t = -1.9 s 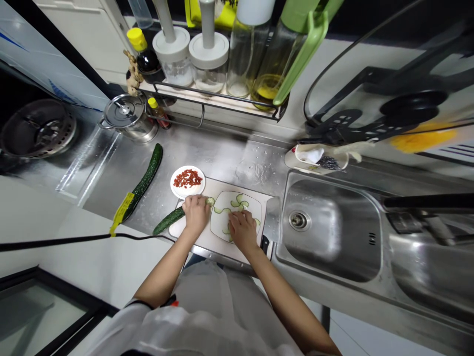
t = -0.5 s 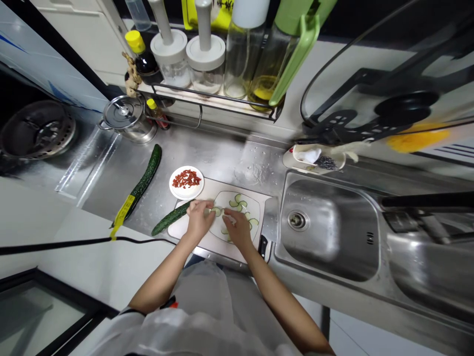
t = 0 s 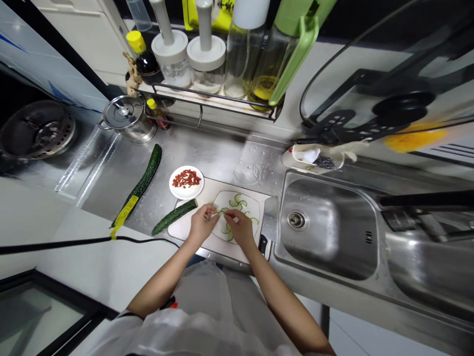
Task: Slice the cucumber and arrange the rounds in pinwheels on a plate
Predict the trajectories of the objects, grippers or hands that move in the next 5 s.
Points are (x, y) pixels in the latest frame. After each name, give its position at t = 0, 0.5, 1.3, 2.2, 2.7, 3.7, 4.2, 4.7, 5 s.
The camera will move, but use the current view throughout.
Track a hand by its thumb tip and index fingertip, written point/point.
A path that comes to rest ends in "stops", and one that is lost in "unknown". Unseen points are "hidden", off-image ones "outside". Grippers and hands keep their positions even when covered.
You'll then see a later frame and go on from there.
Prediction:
red goji berry: hidden hidden hidden hidden hidden hidden hidden (182, 188) (191, 197)
left hand: (218, 215)/(216, 210) (221, 214)/(218, 212) (219, 210)/(217, 209) (220, 205)/(221, 205) (220, 205)/(220, 204) (212, 201)/(213, 198) (184, 189)/(182, 191) (182, 190)/(182, 190) (192, 196)/(193, 197)

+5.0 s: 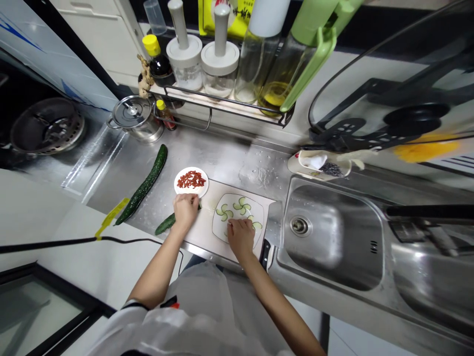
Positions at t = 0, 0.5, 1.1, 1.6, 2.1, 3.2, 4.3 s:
red goji berry: (195, 198) (224, 214) hidden hidden hidden hidden (225, 213)
left hand: (196, 197)/(197, 198) (223, 215)/(224, 215) (224, 215)/(225, 214) (224, 215)/(225, 214) (224, 215)/(225, 214) (222, 213)/(223, 210) (190, 187)/(191, 189)
right hand: (230, 224)/(229, 222) (231, 223)/(229, 220) (229, 219)/(226, 212) (228, 218)/(226, 213) (229, 217)/(225, 212) (230, 218)/(227, 213) (233, 221)/(229, 216)

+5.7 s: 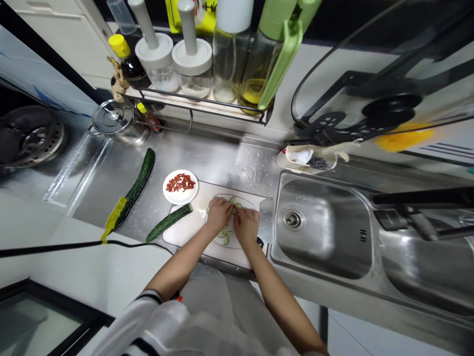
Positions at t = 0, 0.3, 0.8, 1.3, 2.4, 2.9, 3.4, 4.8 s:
red goji berry: hidden hidden hidden hidden (182, 188) (189, 198) (243, 224) (245, 226)
left hand: (232, 206)/(233, 206) (231, 207)/(234, 206) (230, 207)/(233, 205) (224, 207)/(227, 204) (184, 190)/(184, 189) (189, 196)/(191, 195) (242, 225)/(242, 225) (243, 225)/(243, 225)
right hand: (238, 214)/(235, 207) (237, 214)/(234, 206) (238, 214)/(235, 207) (239, 215)/(236, 209) (236, 218)/(233, 213) (240, 222)/(237, 217) (255, 233)/(252, 227) (249, 230)/(245, 225)

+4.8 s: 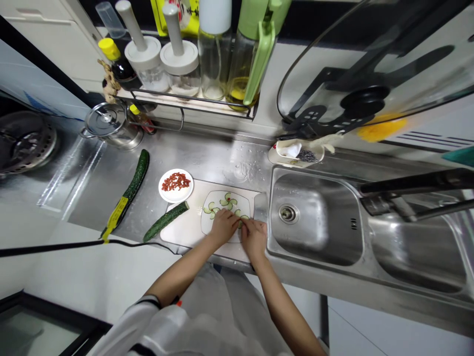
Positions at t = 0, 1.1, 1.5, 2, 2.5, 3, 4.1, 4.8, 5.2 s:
red goji berry: hidden hidden hidden hidden hidden hidden (177, 188) (205, 212) (222, 230)
left hand: (238, 220)/(239, 220) (223, 205)/(225, 203) (223, 204)/(225, 202) (226, 206)/(228, 203) (227, 204)/(229, 202) (227, 205)/(229, 202) (179, 189)/(180, 190) (204, 212)/(207, 210) (221, 230)/(221, 232)
right hand: (245, 224)/(241, 219) (234, 197)/(232, 198) (232, 197)/(231, 200) (234, 201)/(232, 205) (233, 202)/(232, 204) (235, 202)/(233, 204) (234, 216)/(231, 216) (235, 223)/(233, 223) (231, 237)/(228, 235)

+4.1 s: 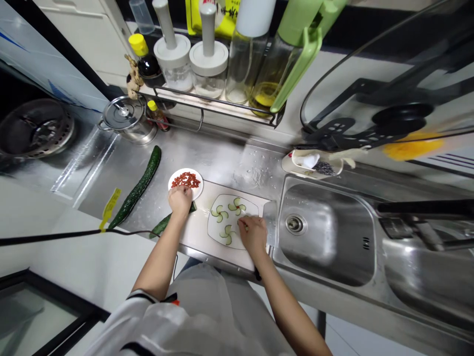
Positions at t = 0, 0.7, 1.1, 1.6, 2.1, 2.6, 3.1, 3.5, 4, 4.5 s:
red goji berry: (187, 188) (213, 215) (228, 235) stops
left hand: (189, 189)/(189, 189) (212, 215)/(215, 213) (228, 235)/(228, 237) (227, 235)/(227, 237) (227, 235)/(228, 236) (224, 234)/(226, 234) (208, 228)/(209, 220) stops
right hand: (242, 222)/(239, 222) (243, 229)/(241, 229) (238, 243)/(234, 241) (234, 244)/(229, 236) (234, 243)/(229, 235) (239, 243)/(235, 236) (256, 242)/(256, 234) (257, 238)/(256, 230) (256, 237)/(252, 233) unknown

